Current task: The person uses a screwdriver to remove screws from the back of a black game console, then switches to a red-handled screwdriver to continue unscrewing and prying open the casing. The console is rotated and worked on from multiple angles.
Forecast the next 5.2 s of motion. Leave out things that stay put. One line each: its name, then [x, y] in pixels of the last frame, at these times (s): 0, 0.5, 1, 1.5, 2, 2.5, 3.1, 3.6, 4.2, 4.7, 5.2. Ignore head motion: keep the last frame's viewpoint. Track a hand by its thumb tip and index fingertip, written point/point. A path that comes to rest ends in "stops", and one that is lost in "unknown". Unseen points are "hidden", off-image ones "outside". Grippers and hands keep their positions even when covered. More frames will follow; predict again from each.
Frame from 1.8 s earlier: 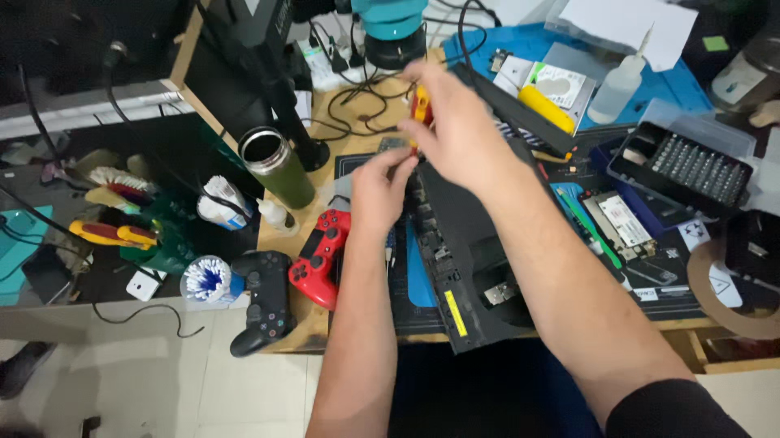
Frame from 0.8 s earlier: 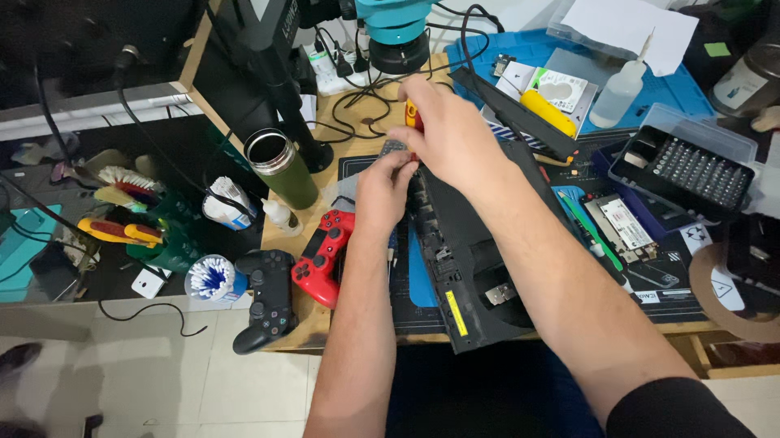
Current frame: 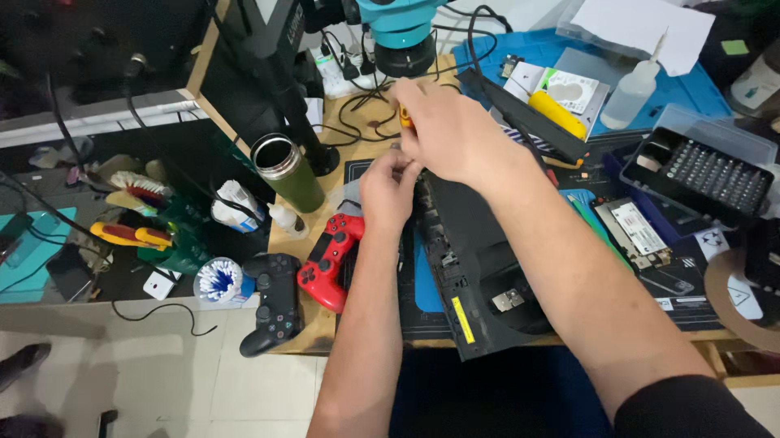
black game console: [486, 253] [486, 253] [486, 254] [486, 255] [485, 253] [485, 253] [482, 253] [484, 253] [513, 249] stops
red and yellow screwdriver: [407, 123] [412, 123] [412, 124] [403, 127] [403, 125] [407, 123] [417, 125] [405, 133] [505, 104] [592, 177] [644, 198]
left hand: [420, 161]/[410, 170] [413, 163]/[418, 158] [418, 162]/[412, 178] [415, 166]/[410, 173] [416, 163]/[413, 174] [413, 170]/[415, 162] [412, 182]/[417, 176] [413, 181]/[411, 172] [428, 159]/[426, 158] [513, 225]/[494, 189] [485, 356]/[507, 314]
right hand: [413, 130]/[403, 111] [392, 127]/[400, 99] [389, 127]/[395, 102] [405, 130]/[386, 107] [398, 125]/[389, 102] [408, 130]/[392, 103] [412, 122]/[410, 110] [408, 144]/[381, 120] [463, 113]/[473, 104] [568, 191]/[574, 185] [630, 204]/[616, 210]

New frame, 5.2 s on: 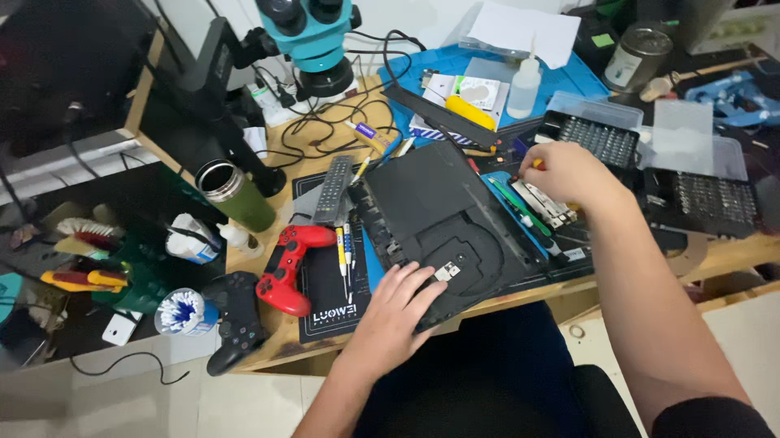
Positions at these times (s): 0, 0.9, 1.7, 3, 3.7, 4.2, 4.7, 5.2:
black game console: [444, 231] [407, 135] [435, 225] [447, 251] stops
red and yellow screwdriver: [540, 167] [522, 107] [497, 123] [507, 144] [500, 148] [502, 147] [499, 151] [487, 154]
left hand: [434, 327]/[444, 283] [353, 139]/[333, 103] [330, 140]/[338, 143] [462, 183]/[468, 176] [494, 183]/[499, 178] [494, 183]/[498, 179] [495, 188]/[491, 186] [493, 185]/[499, 181]
right hand: [529, 173]/[523, 181] [479, 134]/[528, 108] [460, 127]/[474, 103] [515, 74]/[508, 111] [487, 104]/[495, 116] [479, 123]/[499, 120] [492, 147]/[499, 141] [497, 170]/[479, 146]

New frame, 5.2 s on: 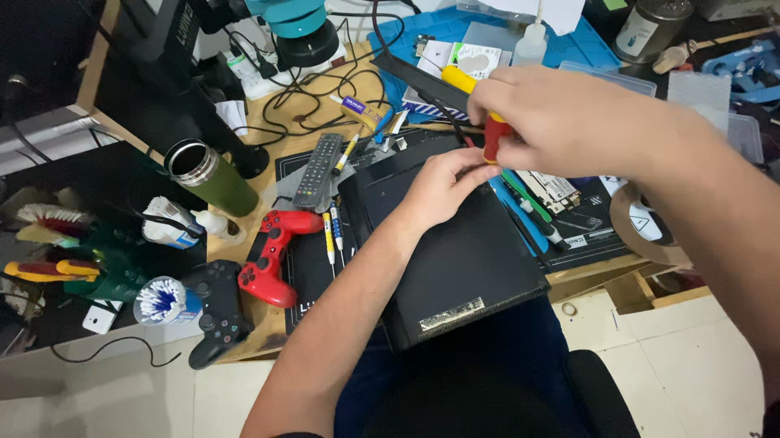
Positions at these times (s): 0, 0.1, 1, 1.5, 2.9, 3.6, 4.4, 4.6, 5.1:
red and yellow screwdriver: [494, 136] [494, 128] [491, 138] [488, 141] [528, 172] [536, 148] [389, 111] [387, 113] [377, 109]
left hand: [497, 169]/[504, 165] [498, 170]/[493, 172] [491, 169]/[479, 172] [496, 171]/[496, 154] [470, 139]/[467, 142] [346, 145]/[346, 154] [365, 187]/[370, 189] [371, 190]/[369, 195] [357, 197]/[359, 191]
right hand: [503, 155]/[485, 127] [483, 143]/[494, 122] [464, 153]/[488, 118] [493, 156]/[465, 125] [486, 157]/[481, 156] [491, 123]/[508, 121] [374, 85]/[378, 82] [370, 89]/[369, 85] [357, 80]/[354, 80]

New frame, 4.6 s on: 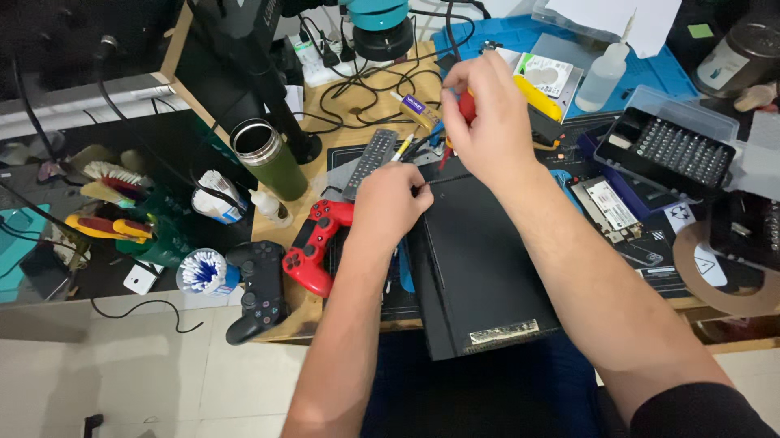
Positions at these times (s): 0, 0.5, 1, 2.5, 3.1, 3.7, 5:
red and yellow screwdriver: [462, 118] [456, 113] [450, 116] [540, 74] [559, 97] [569, 111] [571, 112]
left hand: [421, 192]/[419, 196] [404, 197]/[407, 191] [420, 192]/[411, 196] [406, 186]/[407, 193] [431, 173]/[423, 182] [414, 188]/[415, 184] [421, 187]/[417, 189]
right hand: [449, 91]/[450, 87] [442, 81]/[439, 81] [435, 87]/[434, 86] outside/[567, 40] [544, 73]/[560, 44] [551, 93]/[562, 71] [557, 93]/[570, 70]

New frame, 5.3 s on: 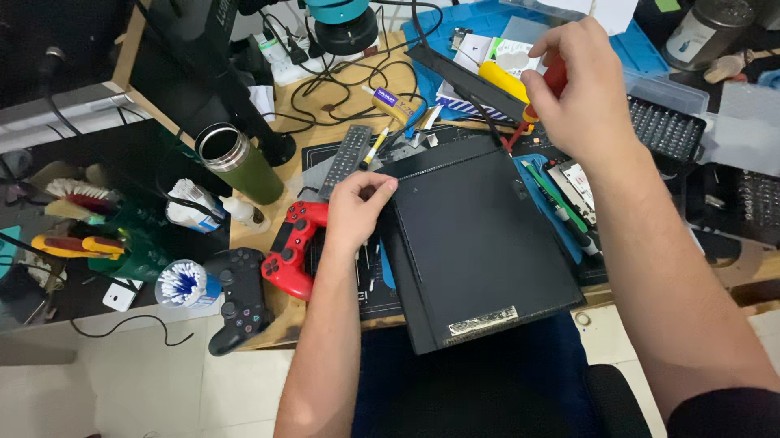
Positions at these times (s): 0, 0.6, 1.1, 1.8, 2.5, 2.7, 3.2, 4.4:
red and yellow screwdriver: [541, 97] [544, 94] [547, 95] [537, 102] [538, 108] [542, 110] [521, 103] [514, 101]
left hand: [394, 184]/[396, 184] [395, 185]/[400, 185] [398, 183]/[397, 192] [397, 180]/[390, 171] [505, 144]/[486, 124] [528, 146]/[535, 141] [527, 139]/[502, 155] [533, 144]/[496, 145]
right hand: [526, 77]/[536, 55] [526, 77]/[538, 54] [534, 89]/[537, 57] [525, 109]/[519, 80] [527, 96]/[525, 79] [551, 113]/[521, 84] [484, 101]/[545, 81] [502, 96]/[515, 88]

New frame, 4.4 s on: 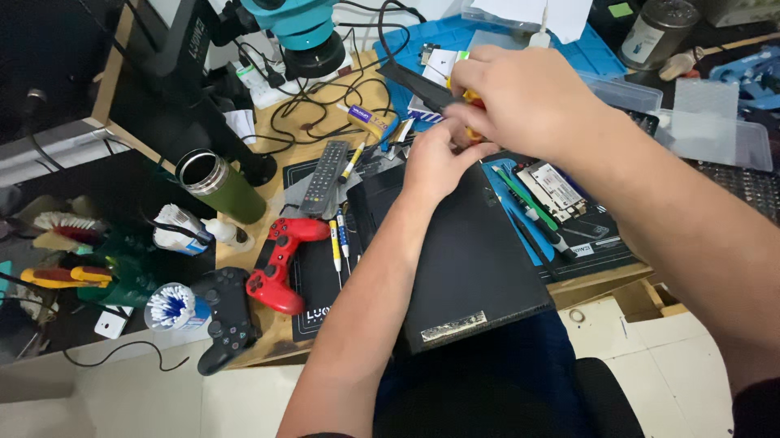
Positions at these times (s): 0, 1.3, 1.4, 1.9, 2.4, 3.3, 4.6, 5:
red and yellow screwdriver: [472, 109] [467, 114] [464, 108] [467, 108] [530, 71] [536, 188] [409, 188] [455, 265]
left hand: [497, 148]/[463, 151] [476, 150]/[461, 147] [483, 149]/[466, 140] [465, 164]/[470, 164] [476, 143]/[468, 150] [472, 127]/[467, 118] [341, 213]/[347, 207] [372, 223]/[380, 221]
right hand: [459, 105]/[471, 97] [456, 125]/[447, 104] [452, 107]/[463, 96] [480, 137]/[463, 108] [546, 88]/[539, 45] [497, 161]/[506, 158] [385, 191]/[407, 165] [422, 261]/[444, 242]

